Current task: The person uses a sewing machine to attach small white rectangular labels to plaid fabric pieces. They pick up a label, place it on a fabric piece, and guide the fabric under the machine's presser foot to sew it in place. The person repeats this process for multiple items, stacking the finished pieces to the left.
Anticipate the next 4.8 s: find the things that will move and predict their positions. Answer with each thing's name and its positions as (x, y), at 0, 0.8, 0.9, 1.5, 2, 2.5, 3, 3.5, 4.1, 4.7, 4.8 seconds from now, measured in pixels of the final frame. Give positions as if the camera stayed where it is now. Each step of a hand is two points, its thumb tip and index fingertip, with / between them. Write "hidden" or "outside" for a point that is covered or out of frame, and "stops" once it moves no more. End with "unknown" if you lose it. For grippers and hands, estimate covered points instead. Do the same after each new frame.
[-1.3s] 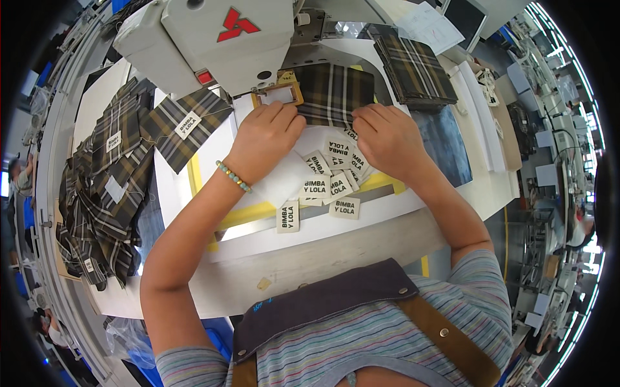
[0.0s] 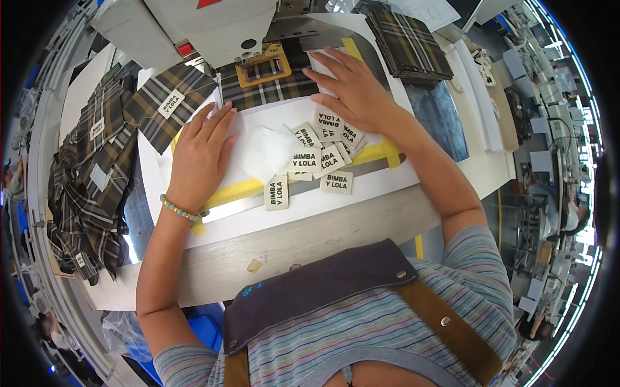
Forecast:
white BIMBA Y LOLA label: (328, 121) (328, 121) (328, 121) (328, 121) (328, 121) (328, 121) (327, 119) (289, 98) (279, 103) (268, 74) (268, 75)
left hand: (229, 138)/(232, 111) (225, 140)/(228, 115) (224, 140)/(227, 115) (220, 143)/(230, 119) outside/(277, 376) (296, 209)/(303, 139) (285, 130)/(294, 111) (289, 125)/(287, 89) (267, 109)/(270, 97) (257, 109)/(259, 91) (259, 110)/(262, 90)
right hand: (315, 98)/(308, 71) (329, 107)/(315, 84) (329, 106)/(316, 84) (326, 109)/(315, 90) (305, 151)/(293, 136) (341, 134)/(339, 116) (342, 131)/(341, 122) (292, 99)/(288, 99) (282, 93)/(279, 84) (275, 65)/(277, 63) (273, 65)/(275, 62)

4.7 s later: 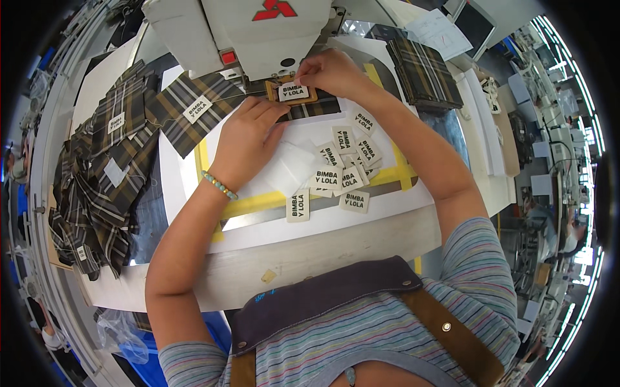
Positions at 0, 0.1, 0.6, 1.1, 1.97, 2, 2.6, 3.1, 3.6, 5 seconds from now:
white BIMBA Y LOLA label: (294, 92) (293, 93) (291, 92) (293, 92) (292, 92) (291, 91) (287, 93) (288, 93) (283, 88) (276, 94)
left hand: (283, 125)/(286, 108) (284, 126)/(289, 107) (285, 128)/(290, 101) (287, 130)/(289, 99) (288, 128)/(284, 98) (287, 128)/(283, 98) (258, 125)/(258, 98) (257, 126)/(257, 99) (246, 131)/(248, 104) (267, 120)/(274, 99)
right hand: (300, 84)/(301, 81) (298, 83)/(300, 81) (296, 83)/(297, 80) (297, 84)/(297, 81) (316, 98)/(301, 91) (315, 99)/(300, 92) (311, 100)/(286, 98) (309, 99)/(287, 99) (306, 91)/(285, 91) (356, 80)/(345, 75)

